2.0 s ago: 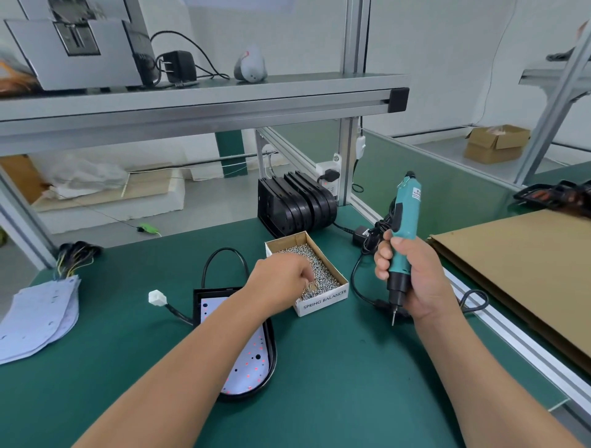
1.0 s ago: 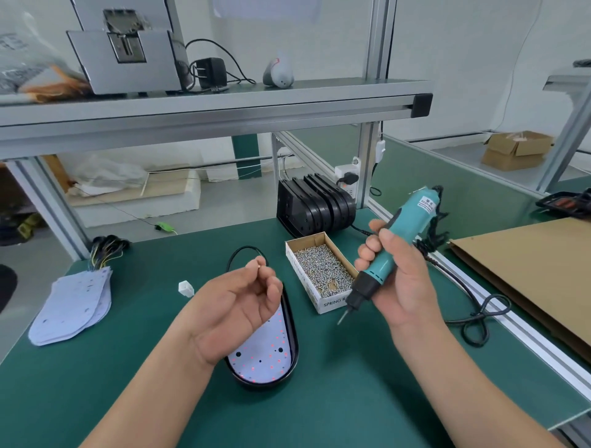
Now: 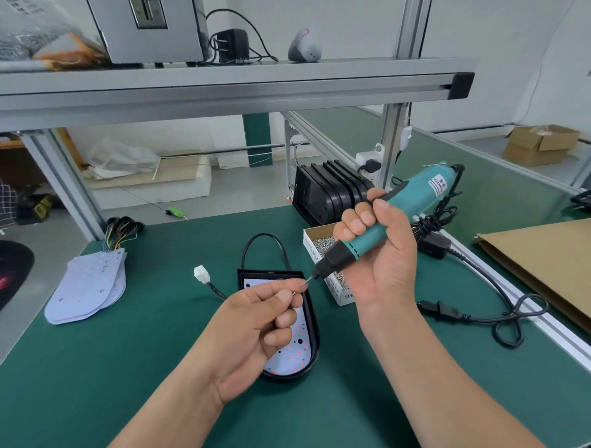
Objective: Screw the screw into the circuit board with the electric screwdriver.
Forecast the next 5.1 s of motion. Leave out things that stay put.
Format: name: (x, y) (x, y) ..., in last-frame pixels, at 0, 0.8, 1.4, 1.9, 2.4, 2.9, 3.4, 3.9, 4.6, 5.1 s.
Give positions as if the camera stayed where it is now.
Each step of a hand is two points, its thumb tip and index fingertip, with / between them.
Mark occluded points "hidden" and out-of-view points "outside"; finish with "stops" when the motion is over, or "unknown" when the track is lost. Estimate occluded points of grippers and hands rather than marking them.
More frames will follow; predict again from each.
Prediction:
teal electric screwdriver: (386, 220) (377, 227) (378, 227) (366, 238) (368, 240) (349, 247) (332, 257) (324, 259) (321, 259) (303, 262)
small silver screw: (295, 293) (303, 302) (301, 302) (294, 295) (296, 297) (290, 323) (282, 346) (276, 353) (273, 357) (270, 359)
left hand: (293, 299)/(307, 293) (293, 307)/(300, 298) (295, 306)/(301, 296) (282, 297)/(294, 288) (278, 294)/(295, 290) (227, 286)/(208, 298) (261, 315)/(227, 319) (261, 316)/(231, 322) (261, 314)/(231, 321) (261, 314)/(225, 320)
right hand: (366, 203)/(368, 196) (356, 211)/(357, 204) (355, 211)/(358, 205) (354, 212)/(352, 220) (356, 213)/(355, 222) (328, 231)/(333, 232) (304, 251)/(309, 247) (293, 258)/(297, 251) (287, 265)/(288, 256) (262, 285)/(269, 287)

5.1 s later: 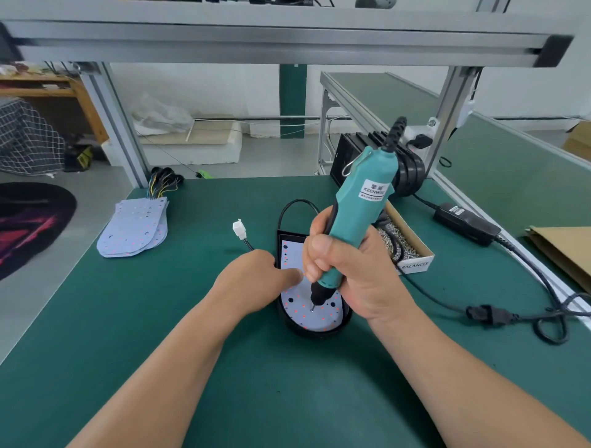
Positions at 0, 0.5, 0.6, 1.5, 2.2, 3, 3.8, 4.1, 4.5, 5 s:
teal electric screwdriver: (356, 222) (404, 209) (408, 212) (419, 210) (430, 205) (429, 204) (418, 209) (424, 208) (425, 206) (412, 205)
small silver screw: hidden hidden hidden hidden (327, 257) (326, 258) (324, 257) (328, 254) (338, 253) (336, 258)
left hand: (295, 273)/(262, 274) (281, 236)/(259, 261) (261, 248)/(265, 254) (292, 241)/(303, 236) (317, 259)/(325, 253) (321, 261)/(325, 256) (311, 259)/(321, 241) (273, 224)/(272, 233) (293, 270)/(289, 273) (292, 271)/(280, 269)
right hand: (310, 240)/(317, 242) (377, 195)/(378, 192) (387, 192)/(385, 192) (400, 185)/(400, 188) (420, 175)/(418, 179) (414, 177)/(412, 179) (411, 181)/(400, 187) (414, 180)/(406, 187) (403, 185)/(410, 192) (387, 189)/(393, 194)

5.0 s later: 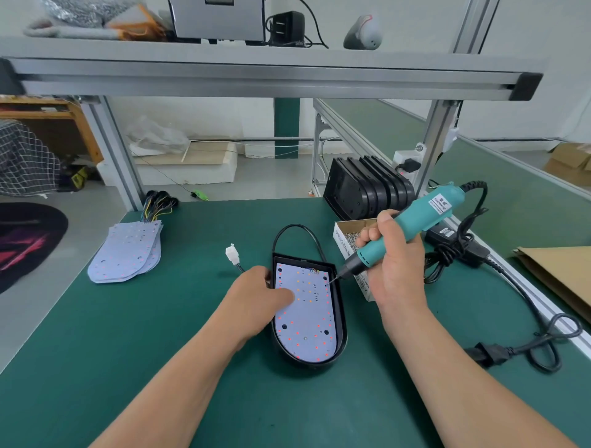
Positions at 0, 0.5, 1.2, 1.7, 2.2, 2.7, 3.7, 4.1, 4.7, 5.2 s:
teal electric screwdriver: (403, 230) (380, 221) (383, 222) (408, 228) (390, 239) stops
left hand: (286, 296)/(274, 294) (286, 296)/(275, 294) (290, 296)/(276, 298) (245, 273)/(255, 260) (250, 258)/(254, 235) (228, 241)/(233, 223) (244, 287)/(259, 256) (241, 275)/(244, 248) (236, 293)/(267, 271) (231, 285)/(259, 265)
right hand: (378, 214)/(384, 219) (342, 221)/(348, 225) (346, 224)/(346, 213) (388, 212)/(388, 211) (372, 222)/(373, 224) (369, 224)/(370, 224) stops

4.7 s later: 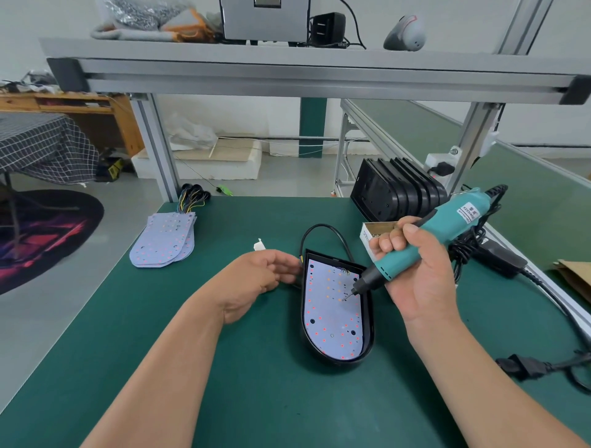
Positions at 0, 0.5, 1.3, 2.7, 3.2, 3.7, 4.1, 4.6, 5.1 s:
teal electric screwdriver: (422, 242) (422, 242) (424, 241) (439, 235) (436, 235) (439, 233) (432, 237) (434, 238) (423, 235)
left hand: (265, 286)/(295, 266) (260, 277)/(289, 260) (240, 288)/(242, 290) (340, 286)/(344, 273) (341, 287)/(344, 275) (337, 286)/(342, 274) (336, 285)/(346, 273) (300, 262)/(297, 246) (319, 299)/(318, 284)
right hand: (399, 227)/(402, 226) (399, 229)/(402, 226) (400, 227)/(404, 226) (421, 214)/(422, 218) (417, 215)/(419, 218) (414, 215)/(417, 213) (414, 214)/(413, 218) (417, 215)/(417, 220) (401, 215)/(406, 221)

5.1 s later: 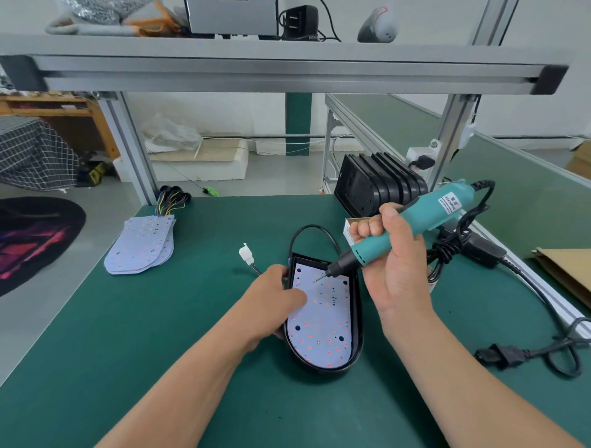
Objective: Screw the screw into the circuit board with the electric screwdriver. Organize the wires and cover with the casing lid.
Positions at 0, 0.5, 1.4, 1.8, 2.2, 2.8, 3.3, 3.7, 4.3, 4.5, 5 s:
teal electric screwdriver: (401, 229) (378, 222) (358, 213) (356, 216) (358, 220) (443, 243) (465, 279) stops
black casing with white circuit board and cable: (323, 313) (324, 312) (323, 313) (323, 313) (323, 313) (324, 309) (317, 301) (311, 292) (315, 271) (314, 270) (313, 307)
small silver screw: (315, 282) (301, 274) (296, 277) (294, 277) hidden hidden hidden hidden hidden hidden hidden
left hand: (300, 299)/(300, 283) (299, 296)/(303, 283) (297, 297)/(301, 286) (295, 298)/(295, 294) (300, 296)/(300, 291) (299, 293)/(300, 285) (293, 287)/(301, 285) (290, 279)/(297, 273) (273, 240)/(305, 243) (263, 241)/(297, 245) (277, 240)/(295, 251)
right hand: (379, 209)/(384, 216) (355, 203)/(360, 212) (319, 214)/(328, 215) (318, 218)/(319, 209) (325, 225)/(322, 207) (426, 211)/(424, 216) (440, 258)/(446, 253) (440, 236)/(442, 226) (342, 275)/(334, 246) (346, 275)/(335, 247) (331, 343)/(322, 295)

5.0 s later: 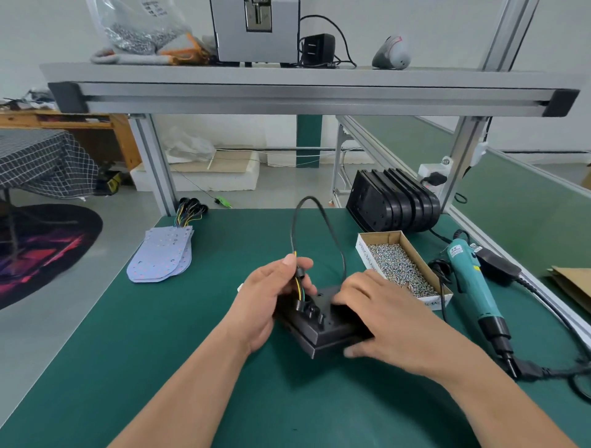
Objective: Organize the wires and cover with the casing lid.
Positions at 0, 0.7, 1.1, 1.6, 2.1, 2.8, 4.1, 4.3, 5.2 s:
black casing with white circuit board and cable: (328, 321) (331, 332) (331, 338) (329, 337) (326, 337) (327, 336) (326, 305) (329, 312) (322, 315)
left hand: (293, 254)/(310, 264) (310, 276)/(322, 280) (312, 287)/(323, 294) (307, 311)/(323, 318) (306, 303)/(319, 304) (310, 310)/(322, 291) (293, 311)/(294, 263) (297, 311)/(313, 275) (295, 276)/(305, 262)
right hand: (345, 356)/(336, 309) (330, 300)/(327, 274) (323, 253)/(315, 270) (336, 251)/(324, 267) (334, 250)/(320, 261) (339, 249)/(326, 260) (319, 259)/(303, 240) (318, 275)/(299, 260) (318, 263)/(311, 257)

